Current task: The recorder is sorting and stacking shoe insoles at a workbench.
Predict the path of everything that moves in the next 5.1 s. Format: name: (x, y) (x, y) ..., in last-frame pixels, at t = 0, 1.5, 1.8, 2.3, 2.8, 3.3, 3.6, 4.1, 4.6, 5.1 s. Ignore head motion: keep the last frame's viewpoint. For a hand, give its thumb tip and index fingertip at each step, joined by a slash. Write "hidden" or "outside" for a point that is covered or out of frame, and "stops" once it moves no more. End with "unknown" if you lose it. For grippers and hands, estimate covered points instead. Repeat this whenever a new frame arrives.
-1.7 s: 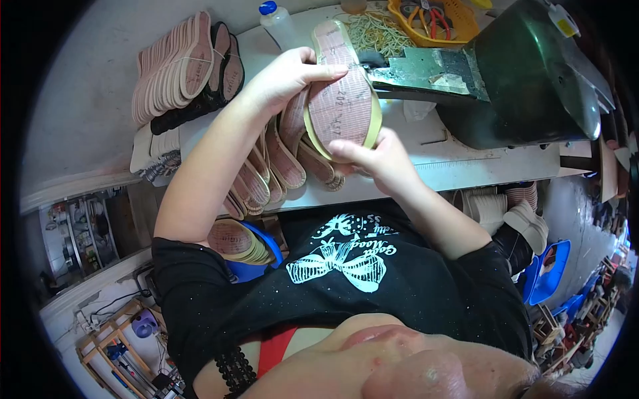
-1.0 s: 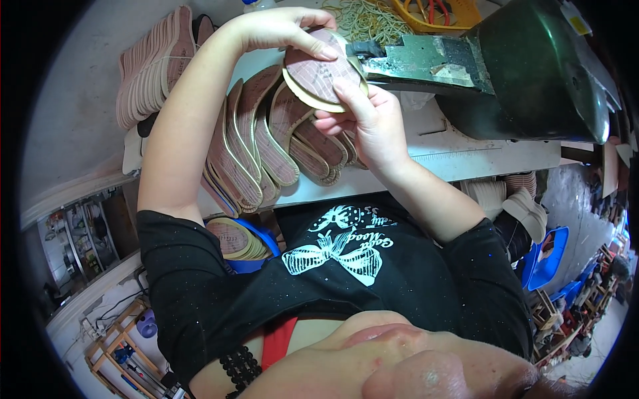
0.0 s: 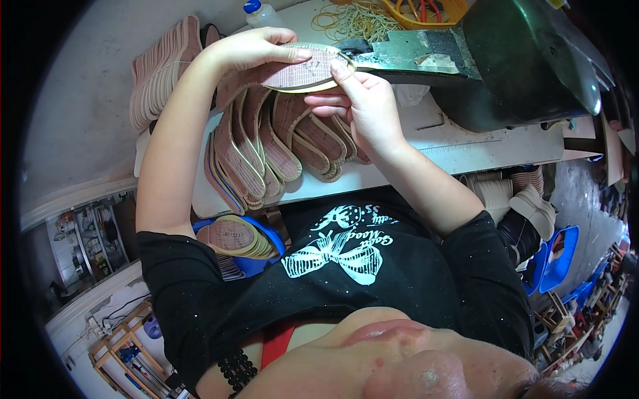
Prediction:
pink insole with tan edging: (290, 70) (339, 87) (332, 69) (270, 114) stops
pink insole with tan edging: hidden hidden hidden (226, 174) (226, 174) (225, 179) (183, 200) (324, 181) (316, 157) (329, 165)
left hand: (309, 56)/(296, 61) (330, 60)/(301, 82) (314, 39)/(293, 57) (216, 155)/(201, 159) (218, 177)/(189, 181) (222, 177)/(199, 187) (196, 181)/(165, 200) (278, 154)/(290, 123) (312, 157)/(302, 115) (319, 159)/(310, 110)
right hand: (339, 64)/(318, 79) (377, 109)/(375, 123) (359, 101)/(352, 115) (303, 153)/(314, 125) (357, 172)/(355, 164) (350, 180)/(347, 172) (349, 173)/(344, 161) (336, 212)/(330, 198) (330, 187)/(323, 164) (337, 170)/(335, 167)

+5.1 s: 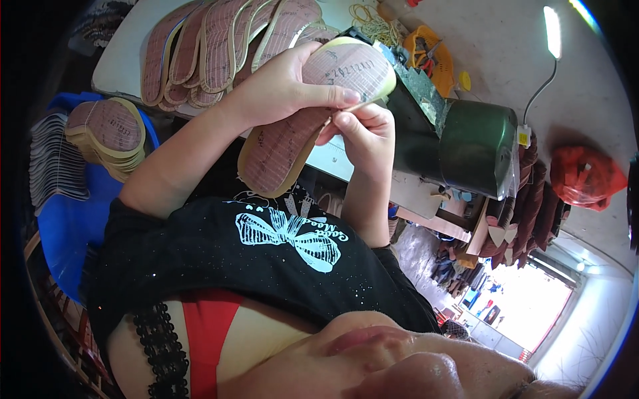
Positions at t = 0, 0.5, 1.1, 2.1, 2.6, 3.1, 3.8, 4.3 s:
pink insole with tan edging: (318, 112) (319, 131) (322, 91) (337, 64) (362, 60) (362, 35) (359, 34) (344, 26)
left hand: (354, 102)/(346, 61) (363, 131)/(362, 86) (356, 110)/(334, 38) (356, 9)/(350, 8) (389, 22)/(377, 25) (383, 9)/outside (372, 39)/(360, 24) (368, 39)/(350, 31)
right hand: (337, 121)/(329, 117) (335, 140)/(338, 113) (325, 118)/(325, 113) (339, 110)/(324, 106) (367, 92)/(347, 87) (375, 62)/(357, 56) (386, 57)/(358, 50) (393, 57)/(363, 48)

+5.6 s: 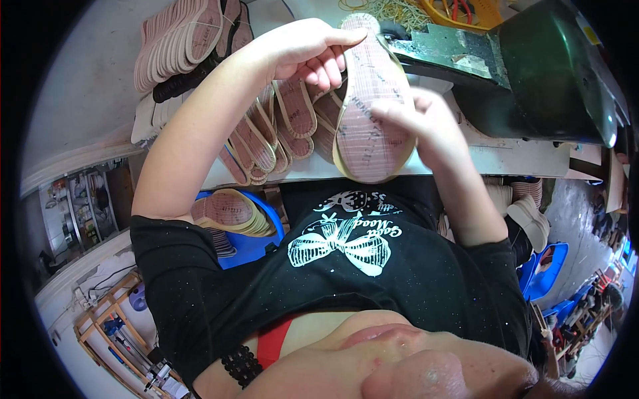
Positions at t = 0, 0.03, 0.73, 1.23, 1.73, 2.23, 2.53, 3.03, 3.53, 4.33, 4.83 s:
pink insole with tan edging: (373, 105) (373, 104) (358, 66) (355, 56) (348, 37) (324, 43) (316, 49) (335, 95) (371, 94) (304, 116) (260, 86)
left hand: (365, 35)/(341, 67) (365, 34)/(341, 65) (365, 50)/(359, 38) (359, 31)/outside (355, 35)/(343, 20) (342, 35)/(326, 35) (337, 42)/(316, 44) (363, 48)/(330, 71) (363, 55)/(342, 77) (207, 61)/(223, 83) (223, 147)/(199, 143)
right hand: (379, 104)/(371, 108) (378, 111)/(370, 114) (372, 65)/(357, 69) (353, 80)/(340, 87) (369, 61)/(349, 63) (372, 55)/(349, 65) (374, 53)/(351, 63) (360, 75)/(354, 67) (379, 73)/(371, 75) (366, 131)/(360, 146) (350, 145)/(343, 137)

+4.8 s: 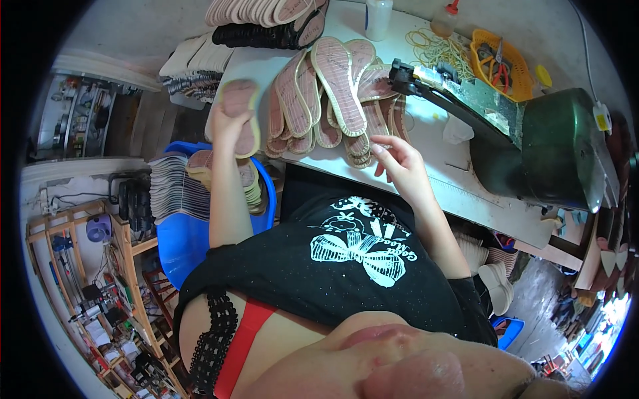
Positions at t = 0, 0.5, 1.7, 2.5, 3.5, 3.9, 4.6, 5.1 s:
pink insole with tan edging: (238, 115) (363, 117) (388, 108) (419, 90) (408, 64) (394, 63) (395, 128) (415, 114)
left hand: (253, 110)/(231, 98) (363, 98)/(359, 76) (406, 112)/(380, 77) (416, 47)/(407, 44) (421, 64)/(409, 53) (421, 63)/(401, 57) (431, 77)/(399, 88) (433, 63)/(390, 65)
right hand: (375, 149)/(370, 143) (365, 169)/(366, 155) (398, 135)/(392, 138) (423, 128)/(413, 125) (434, 74)/(413, 74) (440, 74)/(414, 76) (434, 83)/(422, 84) (422, 122)/(416, 116)

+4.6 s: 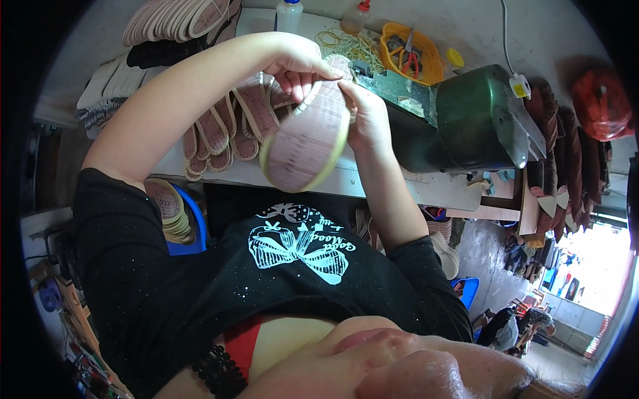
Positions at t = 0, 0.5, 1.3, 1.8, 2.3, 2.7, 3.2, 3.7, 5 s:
pink insole with tan edging: (312, 130) (331, 113) (330, 84) (327, 70) (322, 65) (305, 66) (286, 108) (327, 112) (248, 77)
left hand: (344, 75)/(313, 90) (345, 61)/(302, 68) (334, 66)/(306, 41) (340, 65)/(337, 50) (337, 57)/(319, 51) (328, 62)/(304, 55) (333, 74)/(304, 79) (338, 84)/(313, 102) (216, 108)/(193, 108)
right hand: (348, 80)/(335, 83) (338, 120)/(331, 115) (329, 103)/(320, 105) (348, 76)/(330, 78) (351, 75)/(331, 77) (354, 73)/(334, 75) (349, 77)/(337, 77) (335, 97)/(332, 95) (257, 113)/(276, 74)

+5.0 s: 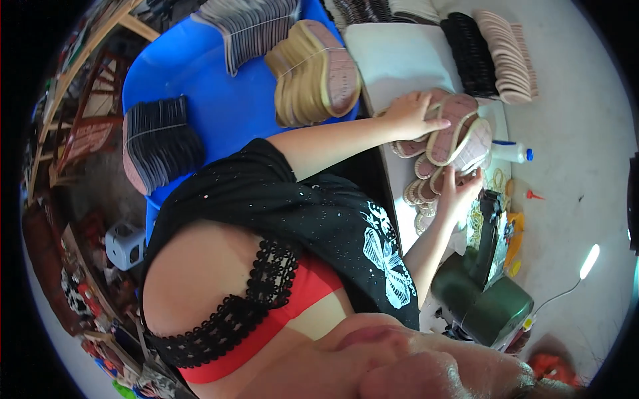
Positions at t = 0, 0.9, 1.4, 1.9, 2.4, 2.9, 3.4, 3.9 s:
pink insole with tan edging: (451, 128) (510, 166) (462, 128) (449, 106) (462, 124) (446, 122) (432, 88) hidden
pink insole with tan edging: (474, 148) (488, 161) (434, 134) (421, 110) (437, 124) (420, 121) (419, 93) hidden
bunch of pink edged insoles: (424, 115) (424, 124) (409, 119) (394, 122) (404, 125) (402, 100) stops
left hand: (446, 128)/(428, 94) (418, 114)/(407, 99) (426, 100)/(413, 91) (419, 101)/(418, 87) (427, 95)/(413, 97) (401, 97)/(408, 98) (406, 74)/(404, 72) (423, 95)/(398, 60)
right hand: (450, 165)/(481, 169) (471, 170)/(482, 166) (441, 139)/(445, 132) (417, 126)/(444, 115) (436, 140)/(449, 126) (415, 134)/(438, 124) (397, 112)/(421, 97) (404, 114)/(417, 105)

